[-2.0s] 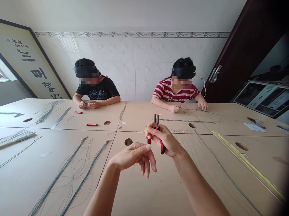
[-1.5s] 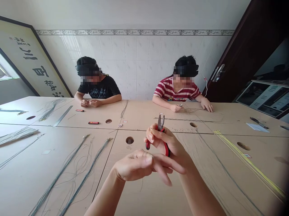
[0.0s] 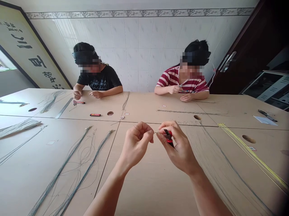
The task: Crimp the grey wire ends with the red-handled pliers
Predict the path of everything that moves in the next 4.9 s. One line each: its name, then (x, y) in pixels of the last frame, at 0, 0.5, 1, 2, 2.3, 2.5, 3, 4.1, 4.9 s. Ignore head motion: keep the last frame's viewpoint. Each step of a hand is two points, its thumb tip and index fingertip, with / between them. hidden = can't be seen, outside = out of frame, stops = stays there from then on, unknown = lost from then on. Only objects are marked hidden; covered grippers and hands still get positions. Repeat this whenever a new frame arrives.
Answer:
red-handled pliers: (168, 137) (169, 138) (167, 139) (166, 140) (166, 140) (165, 140) (165, 143) (165, 140) (165, 140)
thin grey wire: (155, 133) (154, 133) (155, 135) (153, 137) (153, 137) (152, 136) (148, 132) (152, 131) (152, 132)
left hand: (151, 132)/(151, 138) (149, 133)/(150, 141) (151, 134)/(152, 140) (149, 137)/(149, 143) (149, 137)/(148, 143) (148, 136)/(147, 141) (143, 132)/(143, 137) (146, 134)/(147, 137) (147, 135)/(147, 138)
right hand: (159, 135)/(160, 137) (159, 135)/(160, 137) (159, 138)/(160, 139) (158, 139)/(159, 141) (158, 139)/(159, 141) (158, 138)/(159, 141) (160, 146)/(156, 138) (169, 146)/(169, 148) (169, 145)/(169, 148)

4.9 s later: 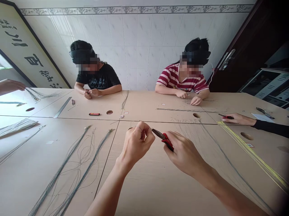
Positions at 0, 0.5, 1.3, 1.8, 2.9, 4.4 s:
red-handled pliers: (165, 139) (166, 139) (173, 144) (173, 149) (175, 159) (161, 149)
thin grey wire: (152, 130) (153, 130) (160, 135) (154, 138) (157, 149) (149, 144)
left hand: (147, 133)/(146, 137) (149, 132)/(148, 136) (148, 124)/(150, 134) (139, 117)/(137, 122) (145, 121)/(143, 127) (136, 117)/(136, 120)
right hand: (168, 143)/(169, 146) (170, 144)/(171, 147) (178, 150)/(180, 152) (177, 154)/(181, 157) (183, 165)/(188, 170) (153, 148)/(156, 153)

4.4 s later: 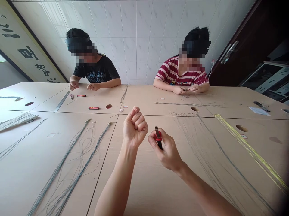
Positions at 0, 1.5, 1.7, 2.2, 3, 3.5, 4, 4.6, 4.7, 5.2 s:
red-handled pliers: (158, 138) (165, 132) (164, 131) (162, 131) (166, 138) (166, 138) (166, 139) (168, 139) (169, 139) (176, 138)
thin grey wire: (147, 134) (153, 130) (154, 129) (153, 130) (153, 131) (153, 131) (153, 131) (150, 132) (149, 132) (155, 133)
left hand: (134, 109)/(134, 111) (152, 122)/(152, 123) (154, 130)/(155, 131) (154, 130)/(153, 133) (151, 131)/(150, 134) (151, 131)/(150, 135) (150, 133)/(150, 137) (141, 118)/(146, 114) (137, 116)/(142, 109) (146, 141)/(144, 146)
right hand: (151, 137)/(153, 142) (156, 132)/(160, 138) (156, 131)/(158, 137) (155, 132)/(157, 135) (166, 141)/(170, 145) (166, 142)/(171, 146) (167, 142)/(172, 147) (170, 143)/(175, 147) (171, 143)/(176, 147) (177, 140)/(183, 145)

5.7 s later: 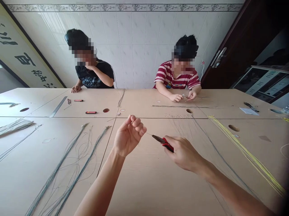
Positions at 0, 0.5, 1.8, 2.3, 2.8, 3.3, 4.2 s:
red-handled pliers: (164, 142) (165, 145) (174, 141) (167, 144) (165, 146) (164, 145) (168, 146)
thin grey wire: (149, 134) (145, 137) (136, 135) (148, 143) (149, 144) (150, 144) (153, 145)
left hand: (132, 116)/(132, 122) (139, 120)/(144, 127) (131, 133)/(127, 140) (144, 140)/(140, 148) (145, 140)/(142, 149) (146, 142)/(144, 150) (148, 143)/(145, 149)
right hand: (167, 147)/(171, 150) (169, 149)/(172, 151) (177, 142)/(178, 146) (169, 144)/(166, 145) (167, 145)/(164, 146) (167, 143)/(164, 146) (173, 143)/(172, 148)

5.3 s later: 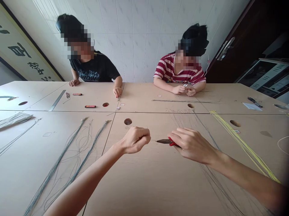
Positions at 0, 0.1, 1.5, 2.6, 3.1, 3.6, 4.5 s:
red-handled pliers: (170, 142) (172, 139) (169, 132) hidden hidden hidden (258, 201)
thin grey wire: (153, 140) (157, 137) (157, 134) outside outside outside (229, 189)
left hand: (146, 138)/(143, 143) (152, 137)/(151, 142) (156, 133)/(154, 140) outside unknown
right hand: (175, 138)/(174, 143) (176, 136)/(175, 140) (158, 133)/(159, 137) unknown

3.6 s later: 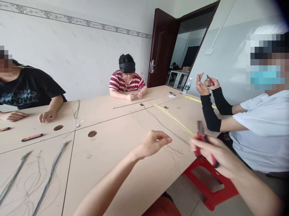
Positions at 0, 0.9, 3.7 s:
red-handled pliers: (203, 143) (163, 132) hidden
thin grey wire: (181, 143) (155, 135) (88, 111)
left hand: (174, 141)/(175, 145) (154, 132)/(153, 136) (86, 113)/(87, 113)
right hand: (190, 139)/(193, 145) (155, 133)/(159, 139) unknown

